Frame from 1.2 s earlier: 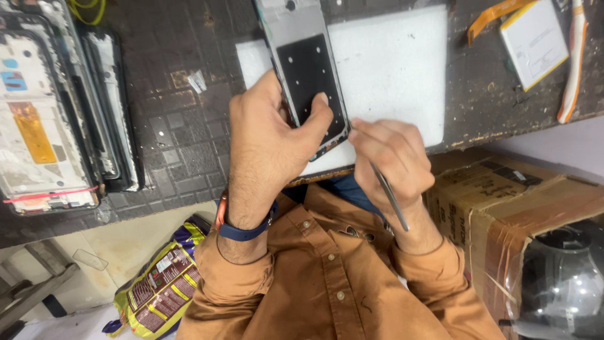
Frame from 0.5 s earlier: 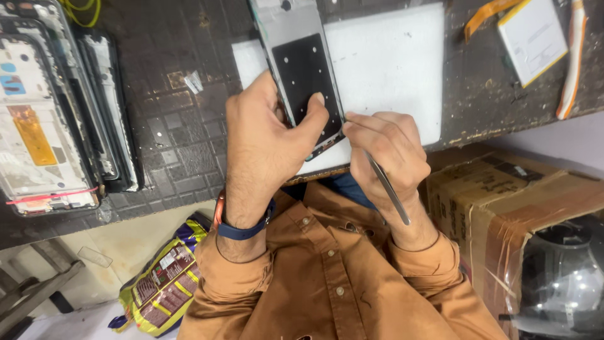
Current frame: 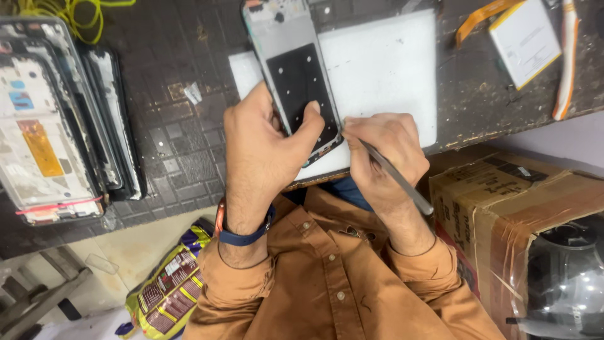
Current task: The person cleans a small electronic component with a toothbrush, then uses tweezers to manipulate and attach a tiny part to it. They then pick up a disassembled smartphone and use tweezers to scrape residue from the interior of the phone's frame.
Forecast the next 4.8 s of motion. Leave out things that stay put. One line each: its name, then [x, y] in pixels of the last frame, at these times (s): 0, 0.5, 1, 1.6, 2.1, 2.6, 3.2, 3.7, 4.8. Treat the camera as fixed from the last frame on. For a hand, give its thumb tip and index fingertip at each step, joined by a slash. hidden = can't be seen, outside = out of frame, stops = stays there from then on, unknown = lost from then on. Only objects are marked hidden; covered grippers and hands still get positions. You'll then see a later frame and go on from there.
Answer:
smartphone frame with black inner panel: [293, 77] [290, 88] [294, 121] [308, 104] [318, 102] [340, 99] [342, 100] [343, 103] [346, 103]
metal tweezers: [392, 173] [422, 154] [449, 146] [466, 148] [462, 149] [458, 135] outside [597, 14] [597, 14]
left hand: [313, 102]/[304, 94] [320, 120]/[309, 103] [334, 157]/[311, 124] [374, 192]/[366, 168] [321, 159]/[270, 84] [341, 151]/[309, 88] [343, 150]/[310, 91] stops
right hand: [353, 125]/[352, 126] [371, 116]/[379, 115] [400, 120]/[410, 114] [429, 137]/[425, 123] [424, 136]/[419, 124] [426, 142]/[401, 138] outside outside outside

